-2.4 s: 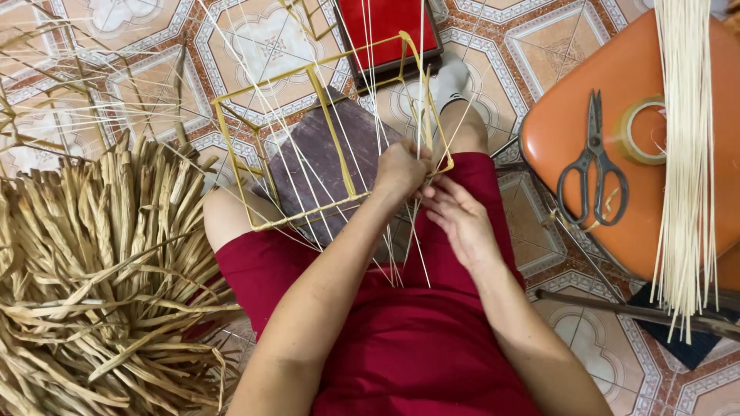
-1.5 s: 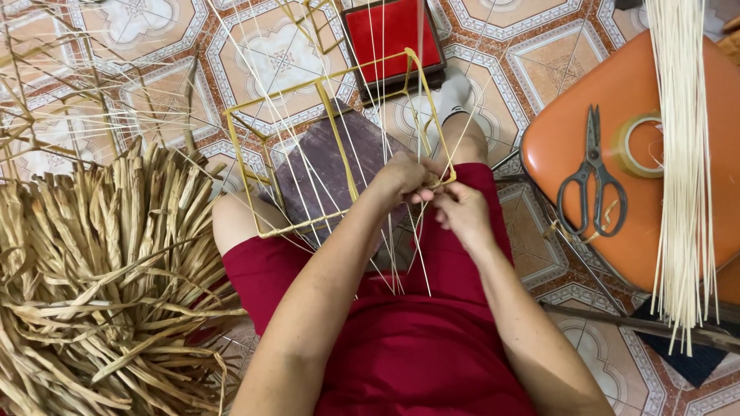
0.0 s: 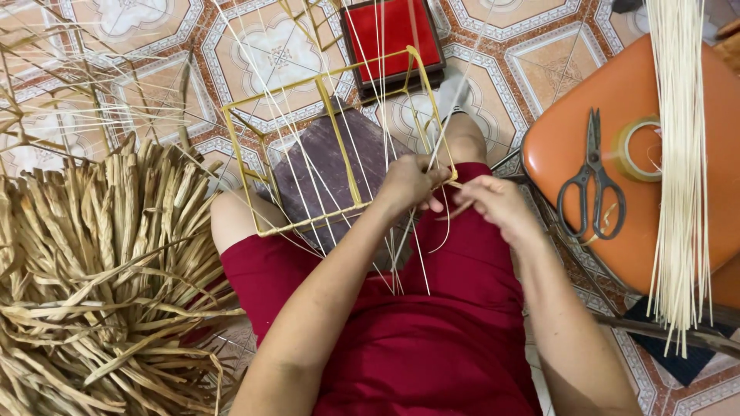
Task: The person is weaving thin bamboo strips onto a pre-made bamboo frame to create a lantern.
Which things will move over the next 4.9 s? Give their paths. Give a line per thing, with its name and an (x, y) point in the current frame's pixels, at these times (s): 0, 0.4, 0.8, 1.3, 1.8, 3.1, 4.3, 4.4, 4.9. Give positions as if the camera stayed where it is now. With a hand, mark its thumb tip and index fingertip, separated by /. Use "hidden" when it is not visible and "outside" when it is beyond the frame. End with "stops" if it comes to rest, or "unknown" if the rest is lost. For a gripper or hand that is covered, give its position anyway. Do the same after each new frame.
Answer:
yellow lantern frame with white bamboo strips: (339, 154) (339, 153) (343, 152) (343, 154) (341, 154) (342, 156) (341, 159) (340, 157) (353, 175)
left hand: (448, 172)/(444, 176) (451, 187)/(451, 169) (451, 182)/(451, 168) (461, 174)/(446, 192) (457, 178)/(441, 166) (450, 163)/(442, 177) (472, 175)/(462, 150) (473, 179)/(469, 155) (477, 176)/(475, 160)
right hand: (466, 190)/(461, 194) (471, 157)/(471, 166) (455, 153)/(461, 164) (452, 198)/(446, 194) (468, 159)/(465, 170) (461, 165)/(459, 169) (456, 196)/(466, 193) (457, 190)/(465, 189) (461, 188)/(469, 182)

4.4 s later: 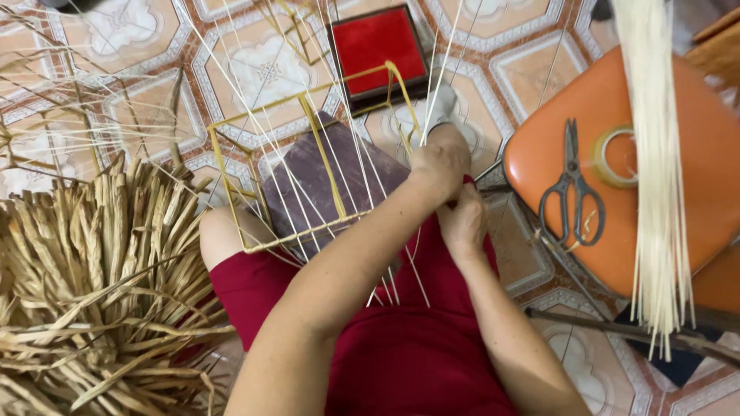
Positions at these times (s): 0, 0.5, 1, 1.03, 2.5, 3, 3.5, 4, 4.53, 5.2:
yellow lantern frame with white bamboo strips: (324, 166) (339, 184) (338, 175) (337, 175) (330, 171) (324, 168) (323, 174) (328, 173) (282, 150) (225, 54)
left hand: (454, 184)/(449, 161) (460, 182)/(457, 166) (456, 183)/(453, 166) (456, 180)/(454, 165) (446, 194)/(446, 183) (442, 174)/(434, 174) (431, 168)/(425, 174) (252, 218)/(229, 203) (208, 228)/(221, 215) (172, 143)/(162, 124)
right hand: (439, 196)/(446, 194) (443, 193)/(452, 188) (445, 191)/(451, 193) (447, 192)/(452, 194) (462, 182)/(458, 181) (442, 186)/(436, 174) (432, 185)/(434, 181) (423, 175)/(410, 163) (376, 110)/(363, 107) (338, 72)/(339, 67)

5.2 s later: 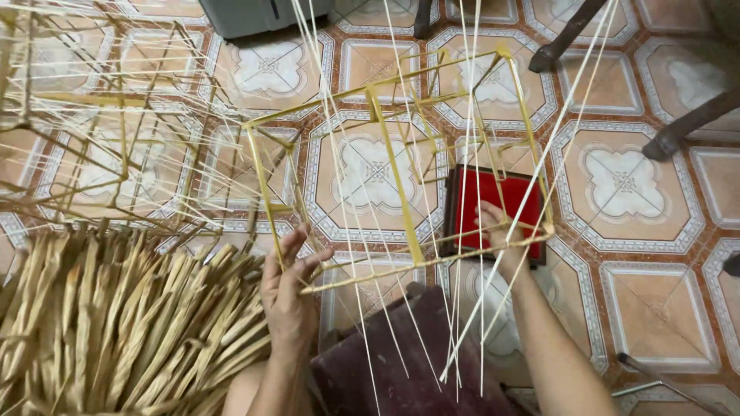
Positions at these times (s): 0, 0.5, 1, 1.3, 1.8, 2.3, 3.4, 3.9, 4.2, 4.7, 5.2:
yellow lantern frame with white bamboo strips: (399, 185) (386, 166) (385, 163) (382, 158) (359, 161) (351, 181) (365, 168) stops
bare yellow lantern frame: (462, 116) (444, 111) (429, 147) (453, 171) (628, 238) (593, 298) (468, 387) (457, 372) (461, 358) (482, 339) (482, 330)
left hand: (297, 262)/(294, 232) (294, 255)/(288, 231) (291, 249)/(286, 226) (290, 240)/(283, 215) (312, 206)/(301, 187) (309, 209)/(302, 203) (339, 373)/(353, 346) (329, 391)/(343, 369) (332, 378)/(335, 348) (284, 411)/(280, 384) (273, 315)/(265, 318)
right hand: (482, 213)/(480, 202) (434, 167)/(444, 142) (453, 138)/(451, 137) (522, 157)/(517, 158) outside/(731, 322) outside (596, 327)/(591, 328) (573, 367)/(583, 341) (574, 359)/(576, 322) (594, 361)/(597, 320) (595, 362)/(599, 321)

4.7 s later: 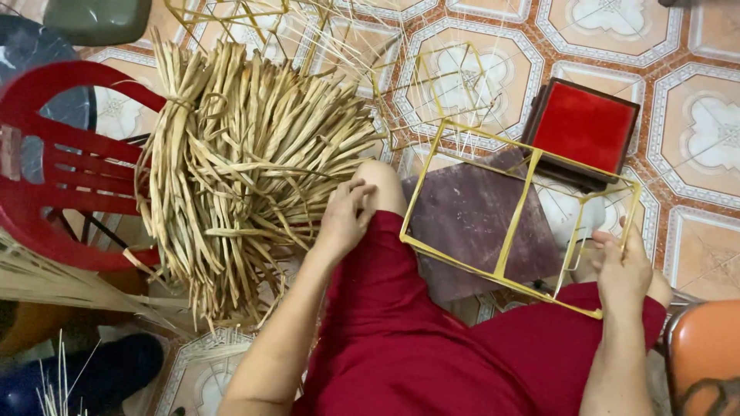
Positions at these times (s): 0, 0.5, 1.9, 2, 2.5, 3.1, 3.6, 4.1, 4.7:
bare yellow lantern frame: (518, 220) (520, 214) (517, 212) (514, 215) (534, 222) stops
dark metal scissors: (711, 399) (711, 399) (711, 399) (711, 399) (711, 399) (724, 380) outside (647, 399) outside
long dried fiber strand: hidden hidden (317, 6) outside (485, 117) (472, 186) (482, 186) (499, 196) (580, 253)
left hand: (365, 201)/(368, 181) (363, 150)/(357, 149) outside outside (460, 54)/(495, 47) (444, 166)/(448, 160) (457, 167)/(462, 161) (486, 186)/(492, 179) (588, 258)/(594, 257)
right hand: (611, 242)/(625, 213) (611, 244)/(626, 215) (608, 237)/(623, 211) (605, 238)/(619, 213) (486, 278)/(511, 219) (693, 402)/(726, 400) outside (618, 393)/(584, 361) outside

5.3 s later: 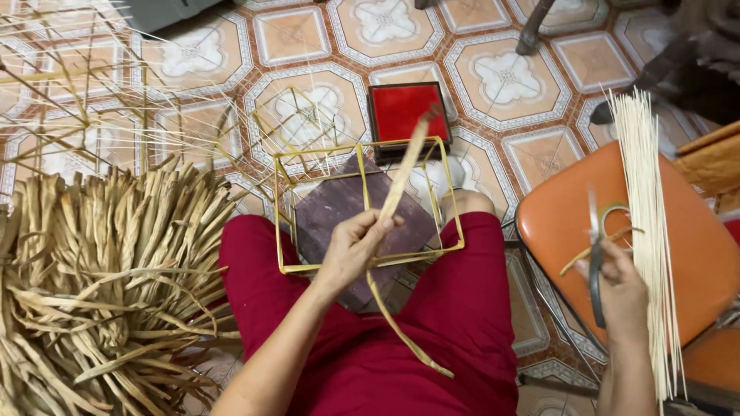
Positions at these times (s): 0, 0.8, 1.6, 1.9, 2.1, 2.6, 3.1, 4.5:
dark metal scissors: (597, 254) (564, 247) (597, 250) stops
long dried fiber strand: (375, 240) (386, 266) (352, 251) (359, 255) (374, 265) (368, 243) (365, 247) (396, 280)
left hand: (386, 220)/(397, 220) (417, 258)/(426, 261) (364, 226)/(379, 225) (372, 230)/(389, 235) (395, 242)/(411, 243) (374, 258)/(368, 237) (381, 236)/(374, 230) (382, 236)/(385, 233)
right hand: (577, 265)/(597, 244) (557, 254)/(551, 236) (601, 275)/(605, 247) (578, 242)/(579, 227) (476, 228)/(467, 211) (422, 218)/(421, 204) (398, 235)/(394, 226) (398, 236)/(394, 224)

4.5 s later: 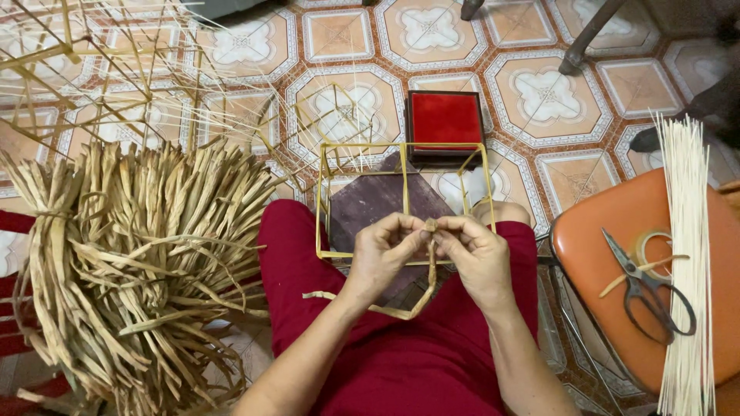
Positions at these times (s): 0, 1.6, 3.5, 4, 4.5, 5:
long dried fiber strand: (430, 277) (595, 288) (546, 280) (536, 283) (532, 286) (462, 276)
split half of dried fiber strand: hidden (51, 264) (184, 226) stops
left hand: (423, 232)/(425, 230) outside unknown
right hand: (437, 234)/(435, 222) (638, 219)/(642, 220) (579, 218)/(573, 214) (571, 222)/(565, 219) (566, 216)/(560, 212) (434, 251)/(422, 242)

